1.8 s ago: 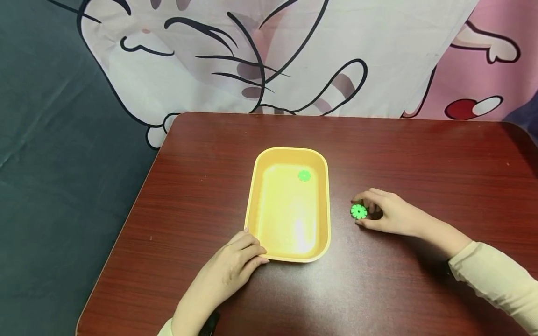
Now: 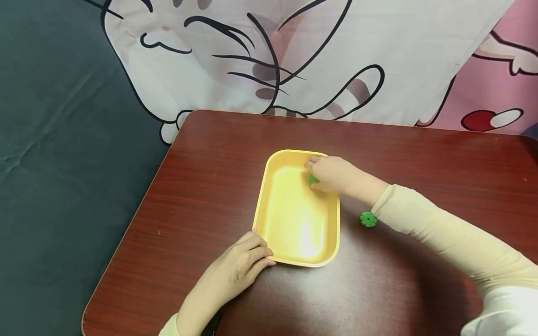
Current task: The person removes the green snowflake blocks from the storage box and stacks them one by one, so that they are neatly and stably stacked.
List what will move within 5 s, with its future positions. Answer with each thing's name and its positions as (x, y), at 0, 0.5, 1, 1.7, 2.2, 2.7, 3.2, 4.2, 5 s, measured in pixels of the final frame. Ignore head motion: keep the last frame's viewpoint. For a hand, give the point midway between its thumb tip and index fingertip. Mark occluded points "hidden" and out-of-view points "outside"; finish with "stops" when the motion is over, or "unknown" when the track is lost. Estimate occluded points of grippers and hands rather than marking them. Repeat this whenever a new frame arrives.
green snowflake block: (313, 180) (311, 184) (302, 188) (301, 186) (302, 184) (312, 176) (361, 187) (369, 218) (370, 217)
right hand: (310, 176) (310, 184) (301, 189) (299, 190) (301, 188) (311, 179) (360, 192) (370, 221) (371, 220)

